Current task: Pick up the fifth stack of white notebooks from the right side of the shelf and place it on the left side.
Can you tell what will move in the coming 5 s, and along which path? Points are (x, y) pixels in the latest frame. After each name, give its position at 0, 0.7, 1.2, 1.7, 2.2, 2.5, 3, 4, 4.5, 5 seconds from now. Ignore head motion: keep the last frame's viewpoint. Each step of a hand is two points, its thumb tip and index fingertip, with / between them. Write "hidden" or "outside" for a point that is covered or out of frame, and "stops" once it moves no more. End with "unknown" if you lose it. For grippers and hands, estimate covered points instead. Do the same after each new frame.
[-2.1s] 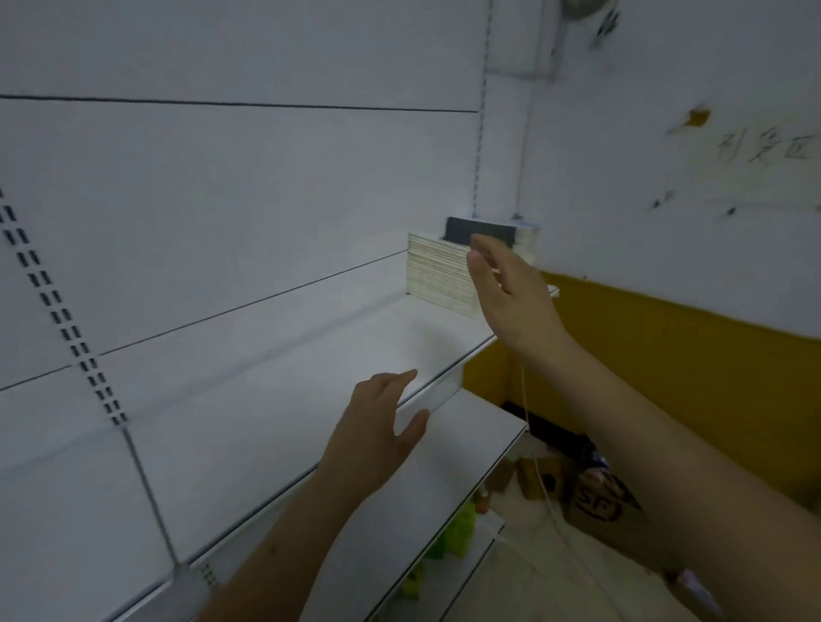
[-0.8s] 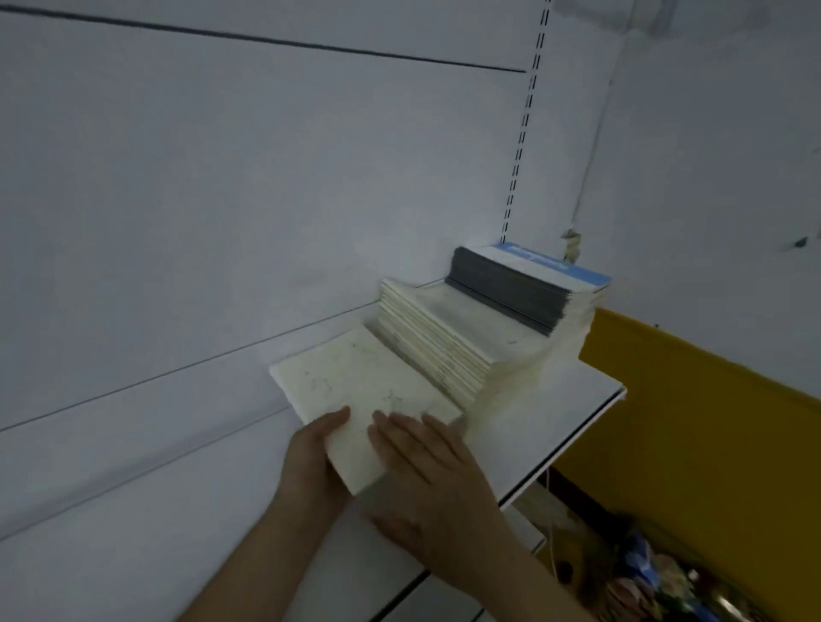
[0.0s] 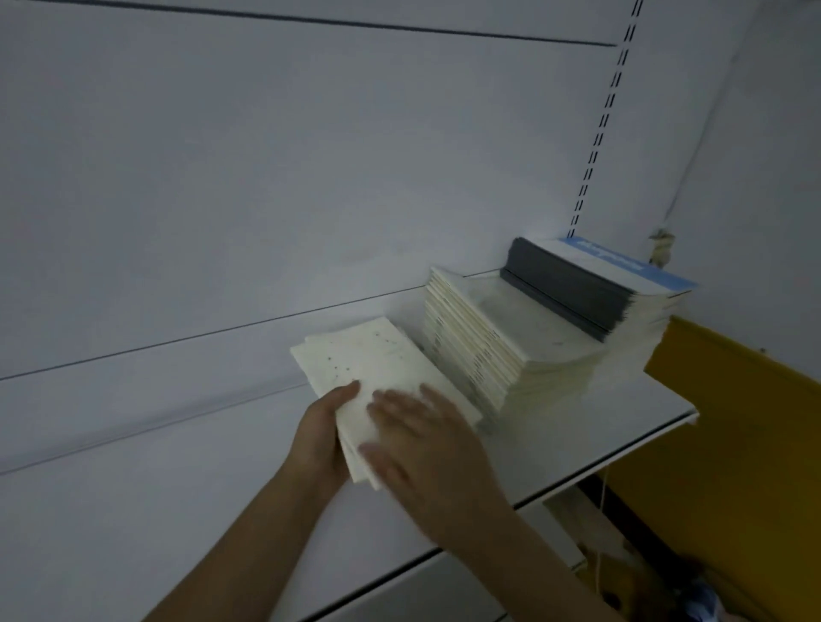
white notebook stack with blue constellation cover: (378, 391) (390, 389) (381, 370) (206, 450) hidden hidden hidden hidden hidden hidden
left hand: (365, 386)/(384, 381) (355, 367)/(387, 379) (372, 390)/(363, 363) (242, 590)/(57, 504) unknown
right hand: (366, 431)/(372, 402) (366, 443)/(382, 420) (421, 317)/(420, 311) (252, 356)/(243, 364) outside unknown

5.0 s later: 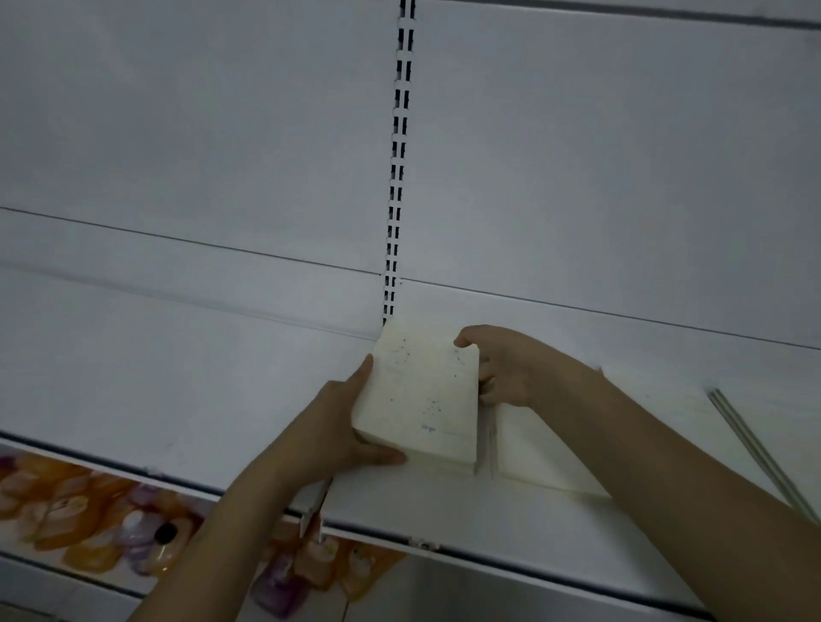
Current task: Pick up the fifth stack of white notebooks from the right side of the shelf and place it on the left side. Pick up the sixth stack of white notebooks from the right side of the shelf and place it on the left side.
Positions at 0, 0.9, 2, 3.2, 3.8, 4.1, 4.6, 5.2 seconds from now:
left hand: (402, 458)/(366, 350) outside outside outside outside outside outside outside
right hand: (455, 348)/(464, 354) outside unknown

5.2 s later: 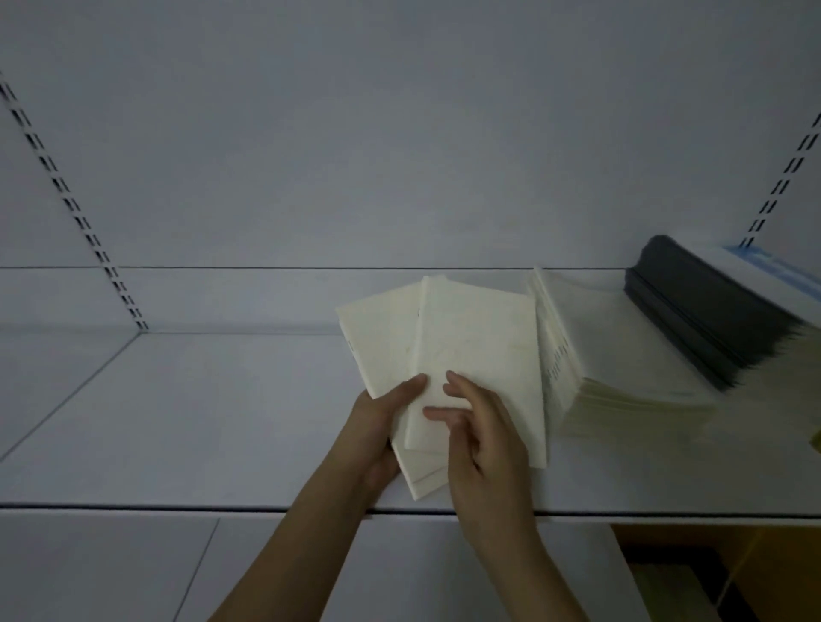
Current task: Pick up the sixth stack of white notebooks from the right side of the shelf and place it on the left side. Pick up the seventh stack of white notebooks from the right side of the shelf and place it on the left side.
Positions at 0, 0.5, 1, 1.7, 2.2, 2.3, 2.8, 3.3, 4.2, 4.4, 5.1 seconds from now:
white notebook stack with faint patterned cover: (449, 378) (394, 383) (92, 420) outside outside outside outside outside outside stops
left hand: (429, 381)/(434, 371) (378, 402)/(373, 378) (22, 592)/outside outside outside outside outside outside outside outside outside/(180, 561)
right hand: (461, 416)/(446, 374) (422, 337)/(436, 316) (159, 322)/(169, 330) outside outside outside outside outside outside outside outside/(128, 509)

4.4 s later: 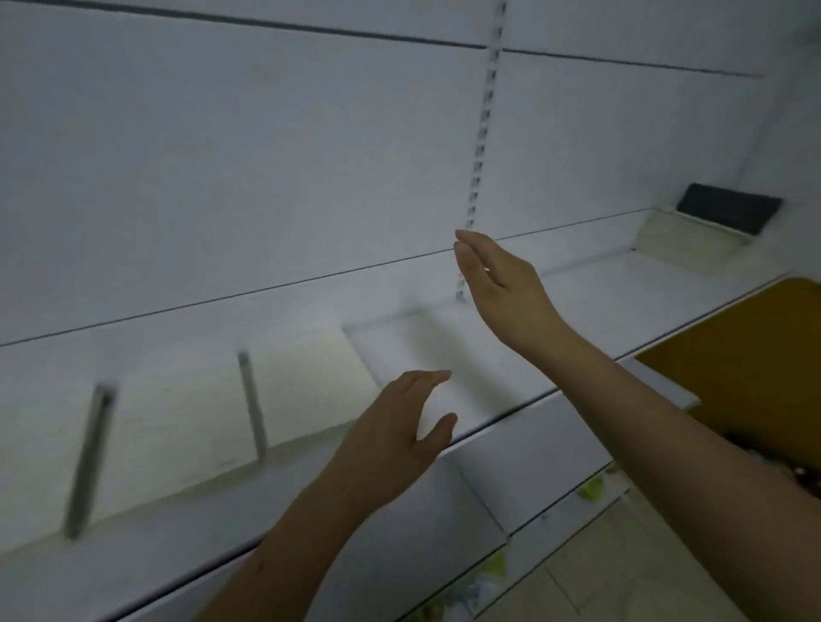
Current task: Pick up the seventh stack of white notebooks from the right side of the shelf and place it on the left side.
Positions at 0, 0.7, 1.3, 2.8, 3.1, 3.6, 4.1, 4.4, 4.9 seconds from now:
white notebook stack with green constellation cover: hidden (712, 219) (712, 219) (660, 255) (662, 258) (671, 244) (687, 241) (661, 258) (555, 356)
left hand: (456, 414)/(451, 367) (780, 323)/(756, 303) (708, 280)/(693, 270) (675, 253)/(654, 248) (674, 251)/(656, 249) (682, 246)/(658, 244) (708, 240)/(664, 221) (691, 305)/(658, 243) (610, 408)/(564, 339)
right hand: (460, 244)/(457, 228) outside (736, 230)/(743, 215) (734, 223)/(724, 214) (730, 237)/(719, 238) (718, 239)/(695, 239) (691, 207)/(682, 214) (650, 220)/(646, 229) (532, 307)/(516, 315)

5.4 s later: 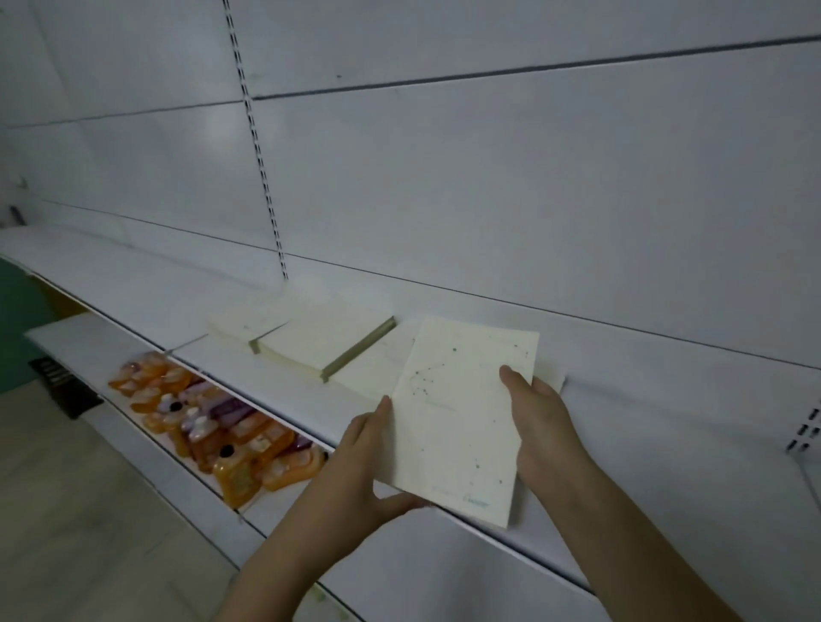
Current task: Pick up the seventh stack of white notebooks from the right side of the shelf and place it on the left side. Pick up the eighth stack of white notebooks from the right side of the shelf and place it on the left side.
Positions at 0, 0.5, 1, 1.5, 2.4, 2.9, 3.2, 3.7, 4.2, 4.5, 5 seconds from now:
white notebook stack with green constellation cover: (459, 417) (391, 354) (393, 359) stops
left hand: (433, 491)/(386, 385) (351, 378)/(347, 324) (354, 377)/(368, 324) (360, 392)/(378, 332) (356, 355)/(379, 309) outside outside unknown
right hand: (500, 365)/(489, 369) (429, 317)/(446, 327) (416, 316)/(455, 321) (408, 314)/(446, 331) (435, 288)/(480, 291) outside unknown

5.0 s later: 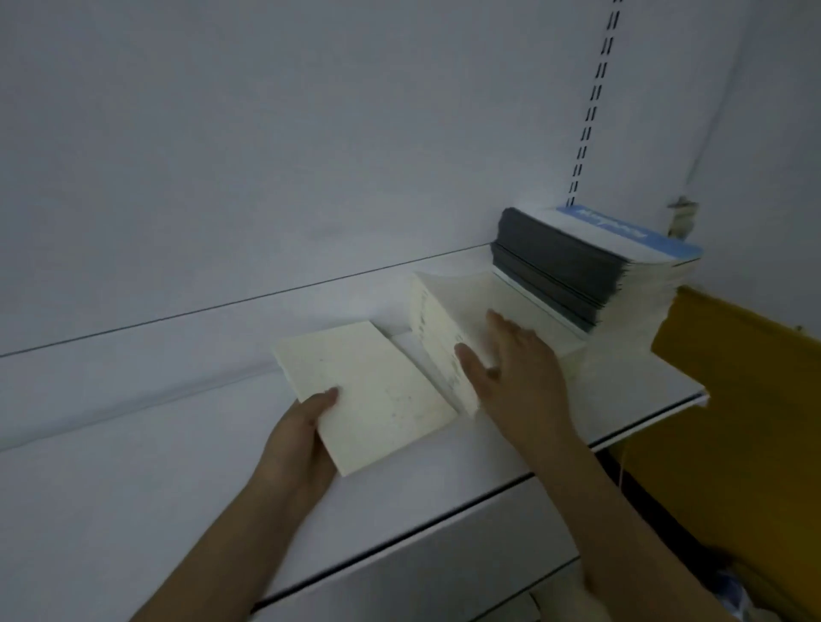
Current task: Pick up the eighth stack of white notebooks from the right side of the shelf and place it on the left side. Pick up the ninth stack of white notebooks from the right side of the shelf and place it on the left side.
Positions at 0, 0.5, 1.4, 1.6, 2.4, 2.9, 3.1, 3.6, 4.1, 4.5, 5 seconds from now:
white notebook stack with reddish constellation cover: (366, 395) (348, 388) (342, 384) (351, 412) outside outside outside outside outside outside outside
left hand: (346, 389)/(357, 373) (308, 371)/(352, 371) (326, 387)/(338, 376) (284, 408)/(308, 408) outside unknown
right hand: (460, 344)/(487, 313) (318, 465)/(317, 405) (356, 392)/(369, 367) (347, 354)/(388, 318) outside outside outside outside outside outside unknown

